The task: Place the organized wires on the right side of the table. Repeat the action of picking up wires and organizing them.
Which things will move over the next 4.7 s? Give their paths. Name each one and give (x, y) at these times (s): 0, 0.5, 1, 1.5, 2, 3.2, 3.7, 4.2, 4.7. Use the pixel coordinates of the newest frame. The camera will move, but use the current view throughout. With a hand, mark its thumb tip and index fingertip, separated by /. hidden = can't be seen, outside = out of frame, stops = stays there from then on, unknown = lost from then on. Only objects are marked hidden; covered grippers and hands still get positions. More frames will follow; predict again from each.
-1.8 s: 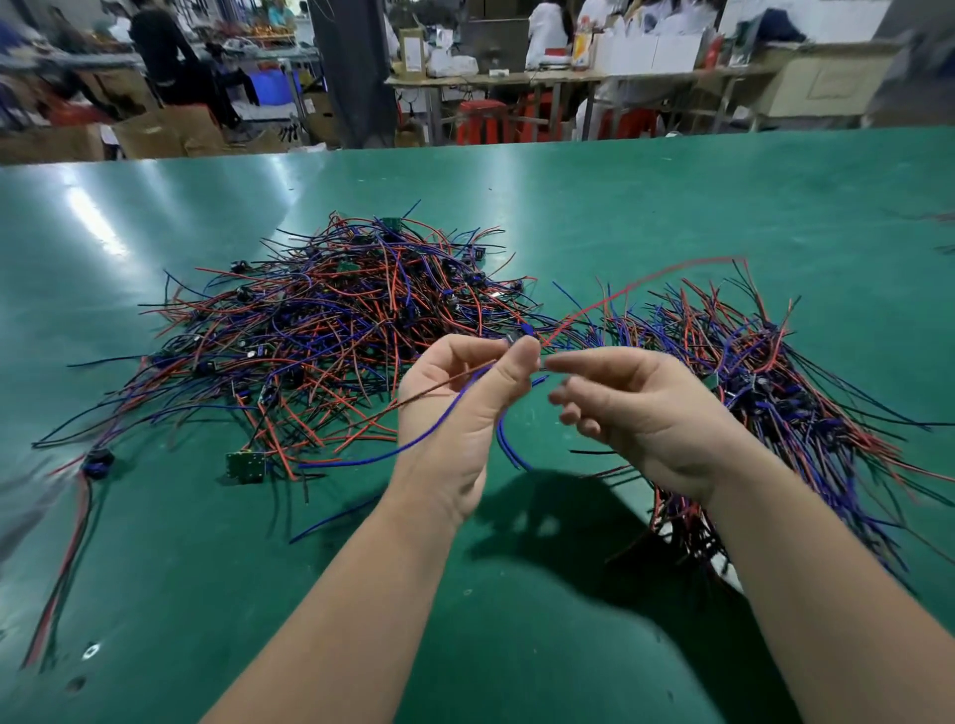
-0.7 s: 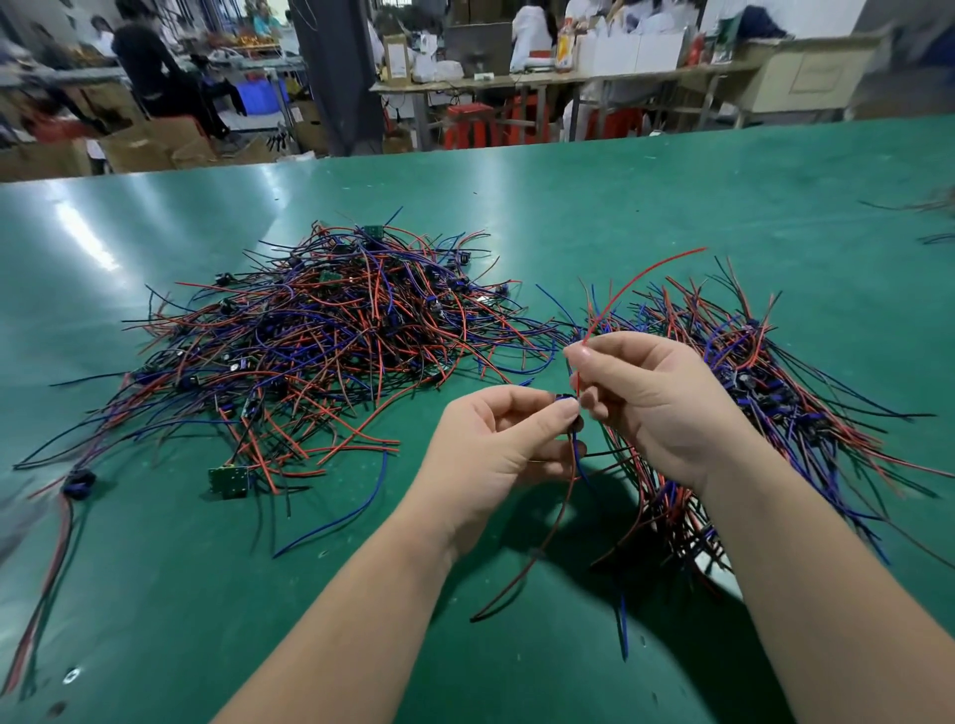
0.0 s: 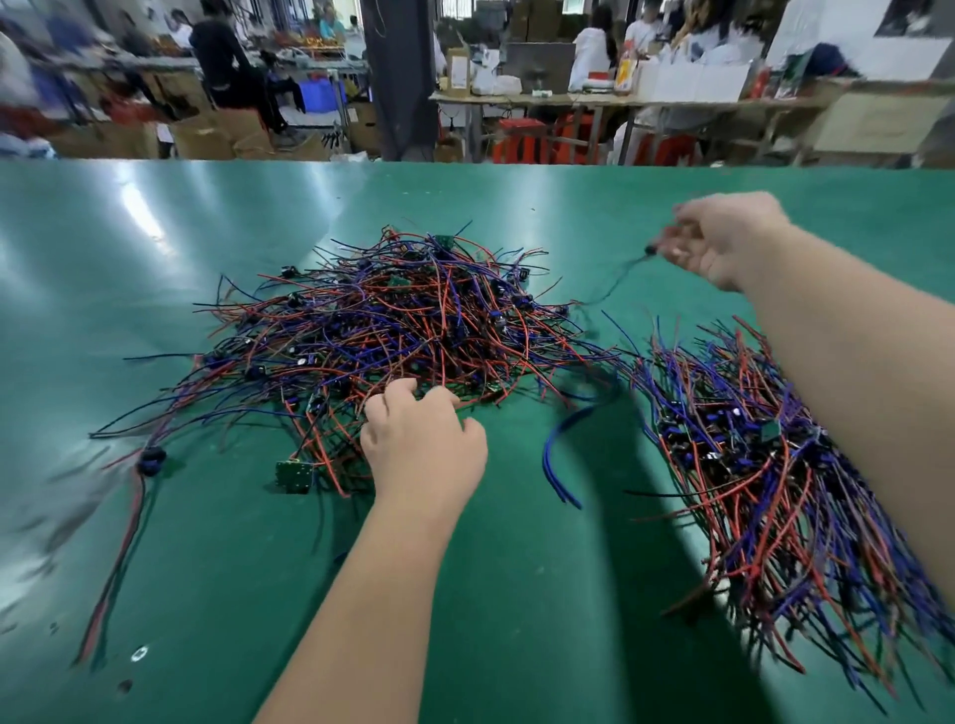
small circuit board with red, black and blue wires: (652, 249) (665, 283) (682, 325) stops
small circuit board with red, black and blue wires: hidden hidden hidden (558, 328) (656, 358) (637, 490) (566, 362) (673, 379) (648, 492)
left hand: (462, 411)/(452, 396) (436, 406)/(468, 391) (461, 418)/(455, 424) (450, 325)/(472, 335) (541, 360)/(560, 380) (660, 487)/(652, 494) (558, 353)/(566, 364) (639, 431)/(663, 399) (670, 504)/(647, 503)
right hand: (674, 222)/(668, 222) (604, 363)/(587, 353) (556, 470)/(538, 471) (565, 442)/(548, 418) (675, 357)/(657, 325) (770, 338)/(735, 358) (589, 440)/(594, 367) (668, 367)/(681, 374) (684, 378)/(686, 391)

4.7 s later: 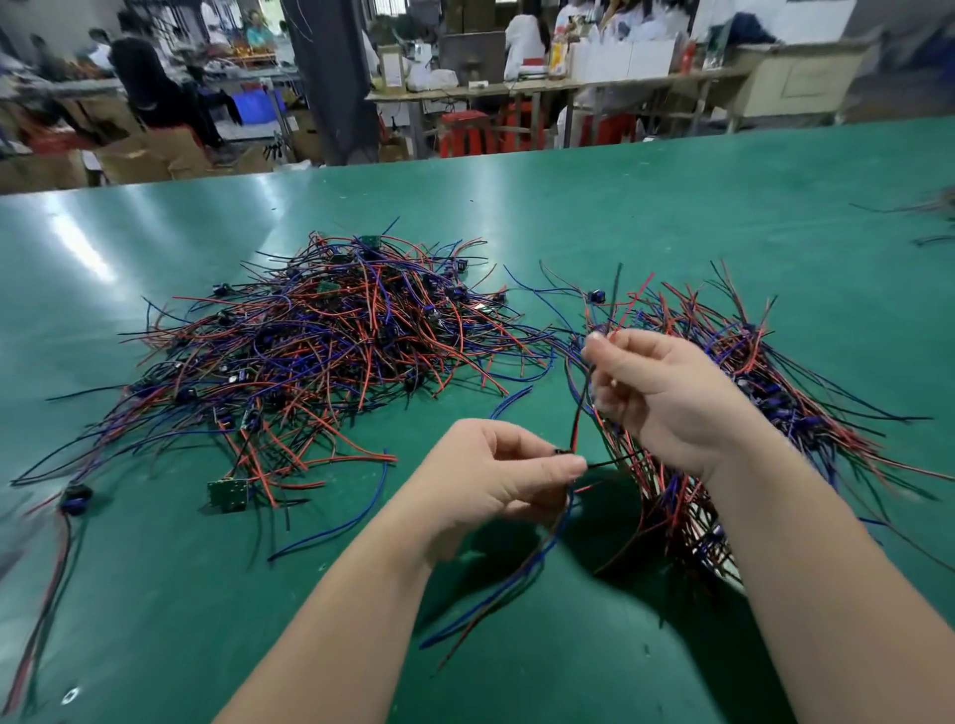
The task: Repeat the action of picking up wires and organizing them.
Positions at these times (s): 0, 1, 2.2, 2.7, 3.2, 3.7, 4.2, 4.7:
small circuit board with red, black and blue wires: (569, 460) (567, 351) hidden hidden hidden hidden hidden hidden
small circuit board with red, black and blue wires: hidden hidden hidden (377, 349) (591, 312) (491, 451) (508, 407) (508, 404)
bundle of aligned red, blue and black wires: (731, 413) (731, 413) (795, 408) stops
left hand: (588, 468)/(569, 471) (465, 345)/(523, 398) (418, 408)/(402, 392) (365, 367)/(380, 352) (540, 486)/(566, 499) (531, 399)/(506, 429) (530, 416)/(533, 389) (519, 424)/(512, 397)
right hand: (589, 346)/(596, 358) (564, 357)/(556, 338) (721, 414)/(671, 383) (555, 391)/(536, 376) (567, 347)/(552, 344) (499, 467)/(488, 475) (525, 402)/(513, 405) (565, 393)/(516, 399)

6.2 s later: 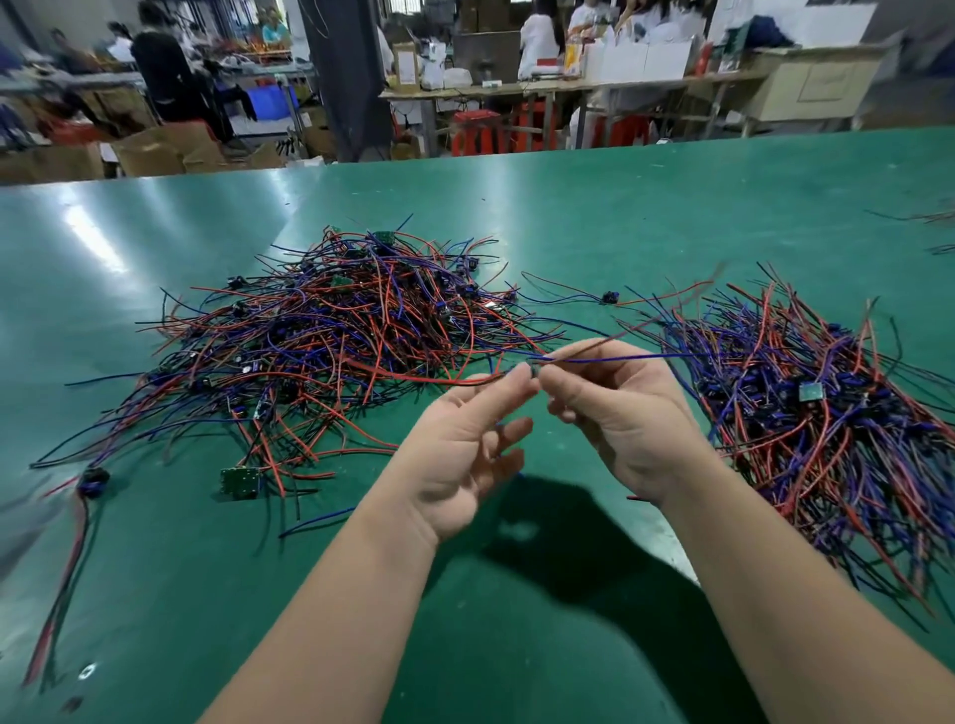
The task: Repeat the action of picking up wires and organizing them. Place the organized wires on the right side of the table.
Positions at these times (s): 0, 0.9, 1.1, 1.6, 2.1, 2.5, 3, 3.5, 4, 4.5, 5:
small circuit board with red, black and blue wires: (536, 367) (616, 540) (579, 458) (562, 384) hidden hidden hidden hidden hidden hidden hidden
small circuit board with red, black and blue wires: hidden hidden hidden hidden hidden (370, 365) (496, 362) (471, 333) (539, 410) (561, 401) (595, 486)
left hand: (533, 372)/(529, 378) (644, 546)/(624, 555) (610, 437)/(594, 459) (502, 353)/(531, 396) (353, 393)/(369, 386) (348, 328)/(372, 310) (603, 412)/(577, 491) (467, 333)/(485, 315) (553, 398)/(524, 362) (566, 462)/(573, 414) (603, 496)/(596, 510)
right hand: (535, 384)/(542, 365) (673, 326)/(660, 329) (701, 317)/(701, 316) (551, 391)/(540, 371) (638, 372)/(645, 366) (559, 364)/(544, 373) (574, 376)/(566, 341) (550, 433)/(546, 400) (547, 373)/(527, 389) (568, 372)/(566, 353) (643, 321)/(651, 325)

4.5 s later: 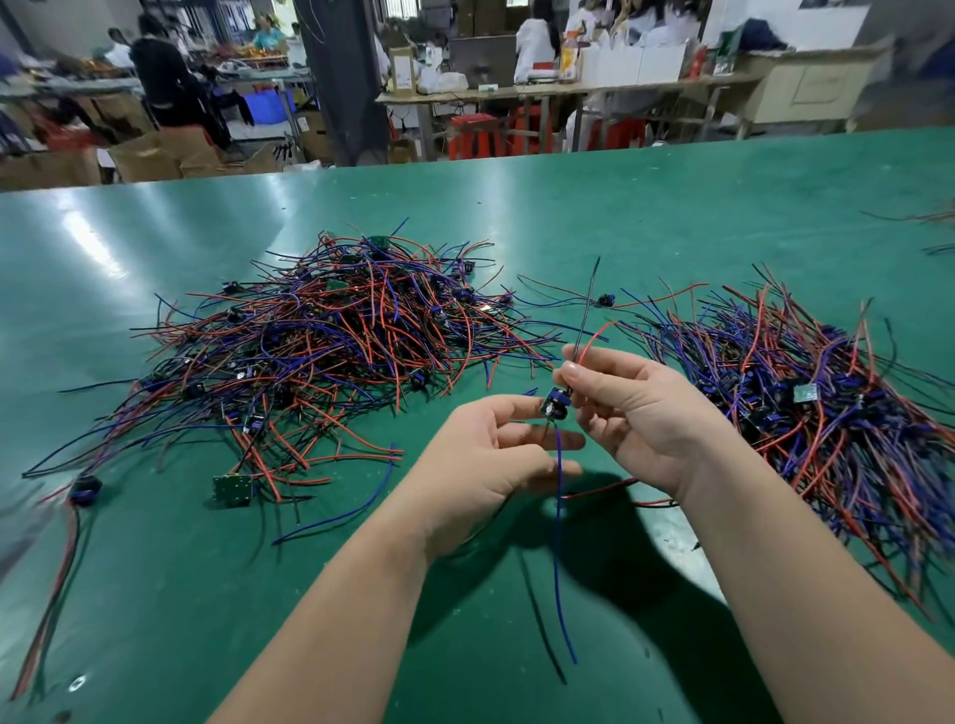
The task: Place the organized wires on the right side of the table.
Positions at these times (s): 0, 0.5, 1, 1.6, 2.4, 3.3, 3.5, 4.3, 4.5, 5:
small circuit board with red, black and blue wires: (557, 405) (592, 490) (521, 361) (582, 379) (548, 436) hidden hidden hidden hidden hidden
small circuit board with red, black and blue wires: hidden hidden hidden hidden hidden hidden hidden (500, 344) (517, 354) (554, 380)
left hand: (562, 466)/(569, 418) (599, 501)/(593, 514) (514, 376)/(526, 370) (580, 401)/(580, 384) (573, 423)/(567, 436) (392, 409)/(384, 389) (386, 416)/(386, 407) (580, 426)/(599, 409) (526, 413)/(540, 388) (546, 372)/(556, 378)
right hand: (564, 376)/(561, 357) (639, 324)/(647, 327) (547, 407)/(541, 371) (575, 354)/(563, 372) (748, 322)/(754, 317) (689, 422)/(675, 406) (654, 408)/(670, 382) (534, 403)/(521, 343) (563, 348)/(543, 341) (575, 345)/(559, 335)

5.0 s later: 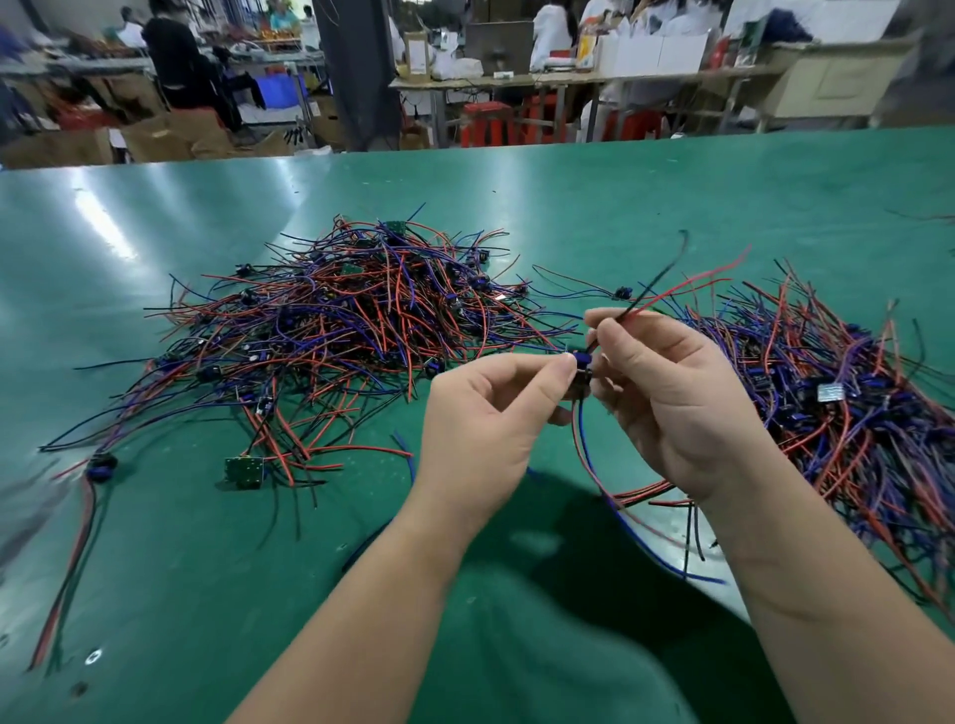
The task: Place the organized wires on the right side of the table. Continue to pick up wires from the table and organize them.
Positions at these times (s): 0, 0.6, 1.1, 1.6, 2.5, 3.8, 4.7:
small circuit board with red, black and blue wires: (579, 370) (602, 487) (544, 355) (601, 368) (614, 440) hidden hidden
left hand: (570, 362)/(582, 368) (622, 494)/(611, 504) (534, 348)/(545, 355) (583, 402)/(584, 382) (622, 443)/(610, 436) (354, 382)/(338, 350) (338, 378)/(336, 340)
right hand: (602, 334)/(587, 324) (640, 325)/(645, 332) (577, 385)/(569, 360) (602, 339)/(587, 347) (726, 297)/(729, 306) (631, 364)/(618, 352) (623, 371)/(608, 361)

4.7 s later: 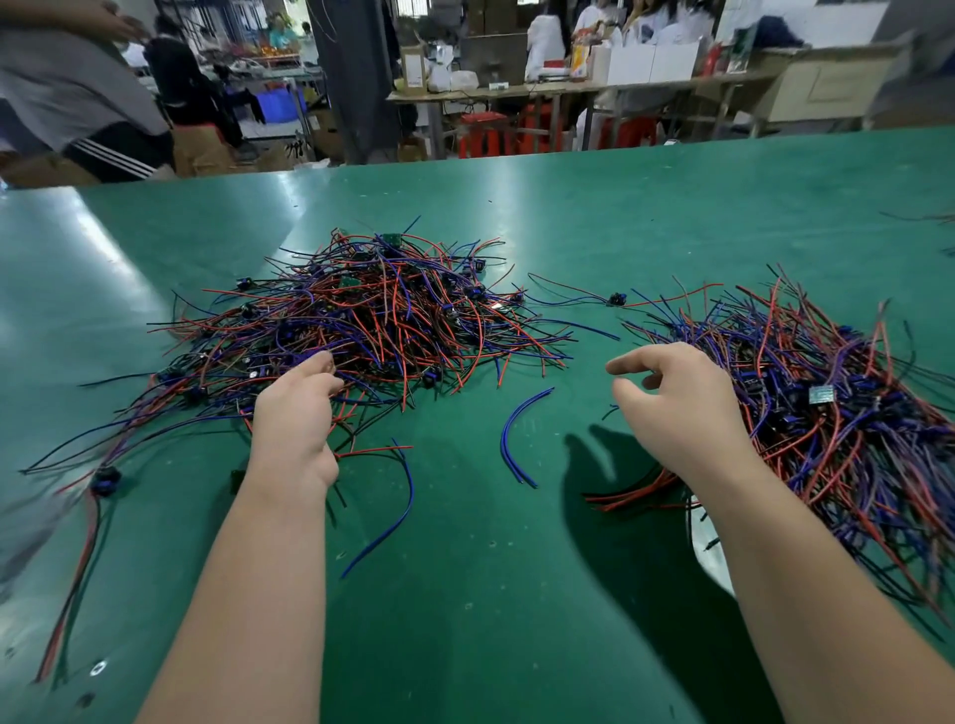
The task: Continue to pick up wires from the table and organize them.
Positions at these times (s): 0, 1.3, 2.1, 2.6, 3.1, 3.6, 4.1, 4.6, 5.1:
small circuit board with red, black and blue wires: hidden (541, 344) (492, 347) (568, 403) (580, 444) (593, 525) (511, 350) (595, 362) (597, 495)
left hand: (336, 389)/(334, 352) (515, 347)/(557, 377) (491, 341)/(482, 344) (571, 395)/(594, 400) (595, 440)/(581, 460) (624, 512)/(609, 515) (504, 348)/(521, 355) (557, 376)/(571, 366) (615, 505)/(611, 503)
right hand: (615, 377)/(600, 367) (610, 337)/(583, 312) (574, 438)/(565, 449) (567, 384)/(547, 376) (569, 381)/(567, 403) (726, 301)/(683, 313) (524, 430)/(530, 374) (607, 333)/(594, 341) (668, 316)/(656, 338)

